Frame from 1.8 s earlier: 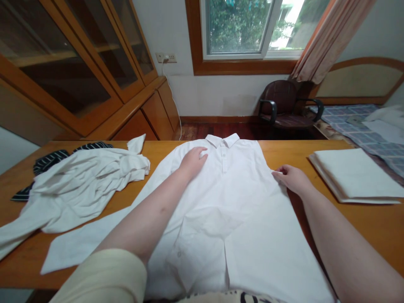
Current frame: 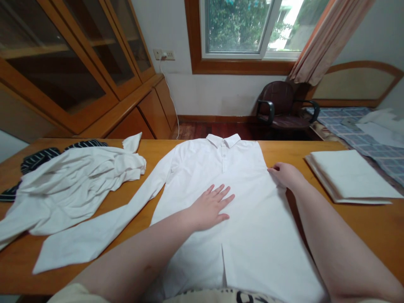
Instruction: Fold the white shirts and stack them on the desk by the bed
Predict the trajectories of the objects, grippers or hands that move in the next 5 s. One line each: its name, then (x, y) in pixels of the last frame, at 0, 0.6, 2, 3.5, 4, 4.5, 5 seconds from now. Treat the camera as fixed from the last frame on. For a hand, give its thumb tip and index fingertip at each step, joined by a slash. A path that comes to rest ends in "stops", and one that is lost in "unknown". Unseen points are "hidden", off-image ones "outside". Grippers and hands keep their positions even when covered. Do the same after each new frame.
left hand: (229, 218)/(234, 197) (223, 228)/(230, 203) (247, 204)/(250, 187) (203, 239)/(207, 211) (184, 222)/(185, 201) (143, 196)/(141, 201) (208, 196)/(212, 189)
right hand: (269, 167)/(272, 170) (247, 172)/(250, 159) (241, 163)/(243, 151) (233, 185)/(236, 168) unknown

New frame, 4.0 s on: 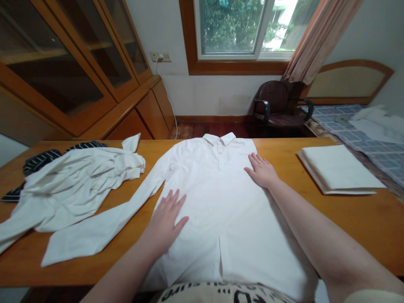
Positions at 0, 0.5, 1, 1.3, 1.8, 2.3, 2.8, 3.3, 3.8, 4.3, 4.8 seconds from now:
left hand: (183, 215)/(184, 196) (144, 191)/(142, 197) (204, 189)/(209, 184) (183, 175)/(184, 165) (178, 174)/(181, 171) (175, 169)/(177, 168) (174, 171)/(173, 170) stops

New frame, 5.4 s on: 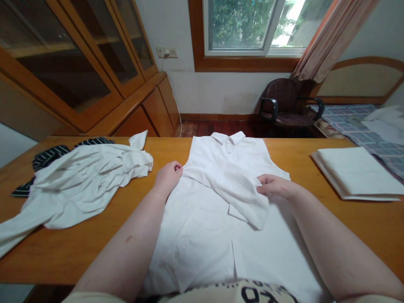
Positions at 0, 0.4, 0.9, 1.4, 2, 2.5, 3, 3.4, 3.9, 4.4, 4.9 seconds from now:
left hand: (181, 169)/(181, 169) (181, 169)/(181, 169) (181, 169)/(181, 169) (182, 169)/(181, 169) (181, 169)/(181, 169) (182, 169)/(182, 169) (182, 169)/(182, 169) (182, 167)/(182, 169) (182, 169)/(181, 168) (197, 178)/(197, 180) (192, 172)/(189, 170)
right hand: (257, 191)/(255, 193) (264, 188)/(262, 193) (286, 221)/(268, 205) (285, 200)/(280, 204) (294, 219)/(283, 213) (292, 226)/(287, 221) (284, 214)/(293, 212) (265, 239)/(263, 233) (270, 244)/(264, 243) (249, 217)/(244, 199) (247, 218)/(243, 189)

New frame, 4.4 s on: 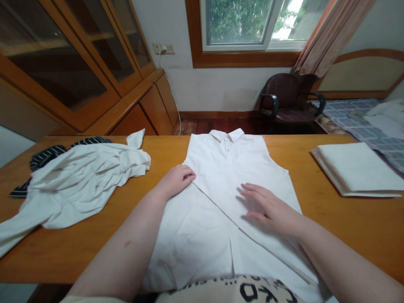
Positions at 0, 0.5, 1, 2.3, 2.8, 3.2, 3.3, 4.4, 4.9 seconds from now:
left hand: (195, 177)/(195, 178) (190, 170)/(187, 168) (189, 173)/(186, 171) (199, 139)/(191, 132) (208, 147)/(202, 135) (205, 164)/(201, 151) (205, 164)/(201, 151) unknown
right hand: (247, 215)/(242, 198) (245, 216)/(241, 187) (217, 196)/(217, 171) unknown

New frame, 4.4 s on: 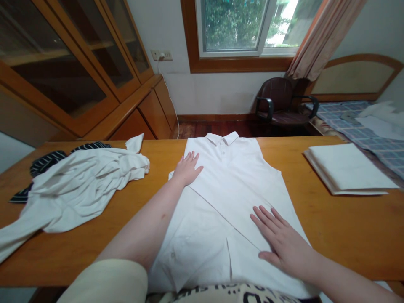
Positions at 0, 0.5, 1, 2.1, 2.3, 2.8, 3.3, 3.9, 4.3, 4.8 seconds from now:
white collared button-up shirt: (225, 209) (225, 209) (225, 209) (225, 209) (225, 209) (226, 206) (225, 205) (225, 204) (225, 213) (224, 196)
right hand: (259, 252)/(250, 217) (229, 190)/(228, 171) (234, 199)/(233, 177) (266, 154)/(266, 156) (264, 156)/(265, 159) (259, 158)/(261, 161) (259, 156)/(261, 159) (268, 153)/(274, 157) (271, 175)/(275, 178) (263, 163)/(264, 167)

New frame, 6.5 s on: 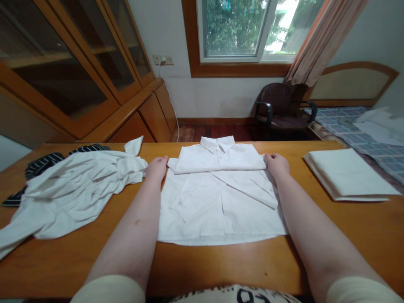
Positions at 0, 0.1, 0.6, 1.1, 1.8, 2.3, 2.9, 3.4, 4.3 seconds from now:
left hand: (167, 156)/(169, 162) (171, 157)/(169, 163) (175, 157)/(174, 152) (186, 163)/(177, 153) (179, 157)/(178, 154) (185, 160)/(186, 158) (181, 162)/(184, 160) (175, 160)/(179, 163) (189, 174)/(192, 167)
right hand: (266, 153)/(266, 160) (265, 154)/(266, 161) (269, 153)/(273, 146) (254, 159)/(260, 151) (262, 149)/(263, 148) (258, 153)/(261, 149) (262, 158)/(255, 157) (267, 150)/(254, 164) (255, 157)/(250, 164)

